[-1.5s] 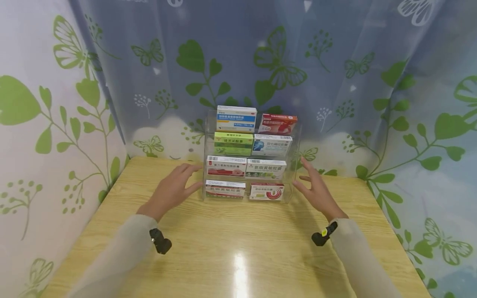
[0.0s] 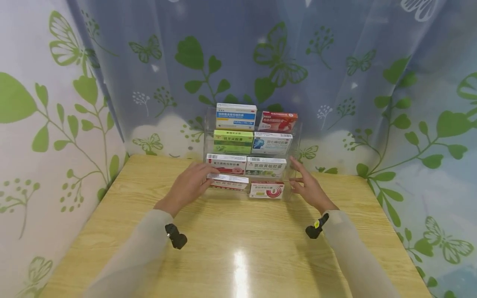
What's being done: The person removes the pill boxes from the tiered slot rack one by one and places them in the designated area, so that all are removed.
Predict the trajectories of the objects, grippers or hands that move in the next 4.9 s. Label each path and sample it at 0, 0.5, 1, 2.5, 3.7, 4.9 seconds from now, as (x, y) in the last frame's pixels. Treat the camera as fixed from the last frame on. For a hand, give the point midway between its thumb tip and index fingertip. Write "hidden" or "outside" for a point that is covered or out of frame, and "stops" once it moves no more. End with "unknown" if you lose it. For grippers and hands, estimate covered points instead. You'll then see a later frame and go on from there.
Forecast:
white pill box with magenta and green stripes: (228, 183) (218, 194) (206, 218) stops
left hand: (217, 176) (207, 184) (198, 202) (230, 179) (257, 184) (256, 182)

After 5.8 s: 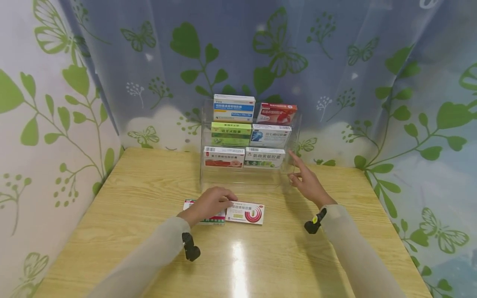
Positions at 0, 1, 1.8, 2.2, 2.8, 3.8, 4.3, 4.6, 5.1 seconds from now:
white pill box with red band: (224, 157) (224, 157) (225, 157) (228, 149) (216, 192) (197, 236) stops
left hand: (236, 200) (224, 165) (217, 151) (221, 143) (208, 181) (194, 219) (197, 216) (197, 214) (199, 180)

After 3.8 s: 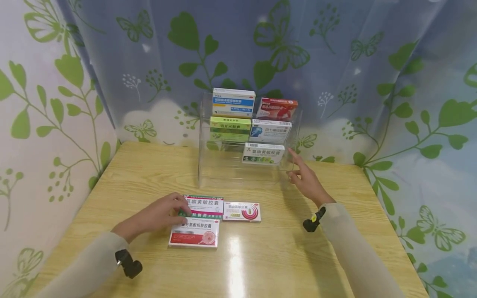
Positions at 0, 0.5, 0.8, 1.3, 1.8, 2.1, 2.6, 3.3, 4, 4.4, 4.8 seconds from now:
white pill box with green pictures: (263, 154) (263, 154) (263, 154) (263, 154) (263, 154) (263, 154) (264, 154) (263, 146) (246, 221) (244, 233) (244, 234)
left hand: (192, 215) (195, 212) (195, 211) (197, 176) (210, 146) (232, 144) (251, 150) (249, 144) (234, 205) (231, 218) (229, 220)

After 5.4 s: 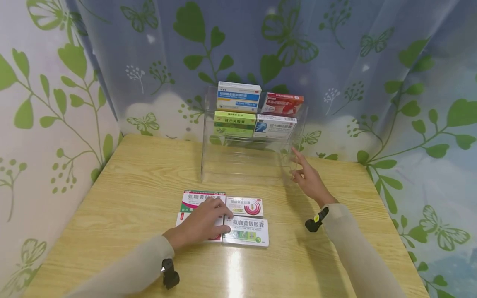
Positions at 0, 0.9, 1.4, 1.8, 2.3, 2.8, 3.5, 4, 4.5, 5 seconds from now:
green pill box: (235, 124) (235, 124) (235, 124) (235, 124) (235, 124) (235, 124) (238, 111) (273, 156) (290, 201) (285, 209)
left hand: (232, 220) (212, 149) stops
right hand: (290, 159) (290, 159) (290, 158) (298, 140) (269, 120) (243, 119) (252, 108) (286, 146) (299, 189) (291, 195)

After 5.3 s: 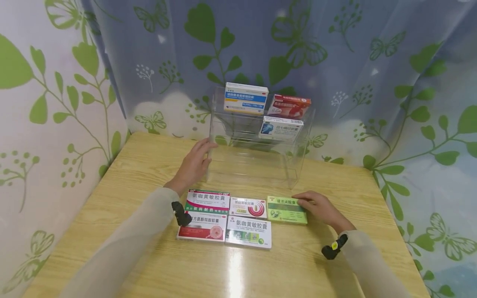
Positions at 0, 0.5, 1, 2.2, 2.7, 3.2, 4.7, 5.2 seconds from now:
white pill box with blue head picture: (281, 128) (281, 128) (281, 128) (274, 126) (285, 122) (308, 177) (294, 238) (293, 238)
right hand: (293, 197) (299, 176) (296, 134) (285, 123) (298, 119) (318, 169) (303, 225) (311, 191)

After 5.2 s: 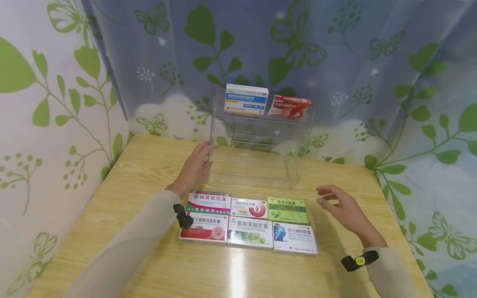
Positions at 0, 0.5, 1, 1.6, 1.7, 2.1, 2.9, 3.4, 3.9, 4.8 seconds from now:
red pill box: (290, 108) (290, 108) (290, 108) (290, 108) (292, 100) (311, 86) (338, 201) (325, 214) stops
right hand: (313, 191) (311, 128) (304, 102) (302, 106) (305, 100) (324, 90) (343, 189) (330, 200) (333, 187) (305, 111)

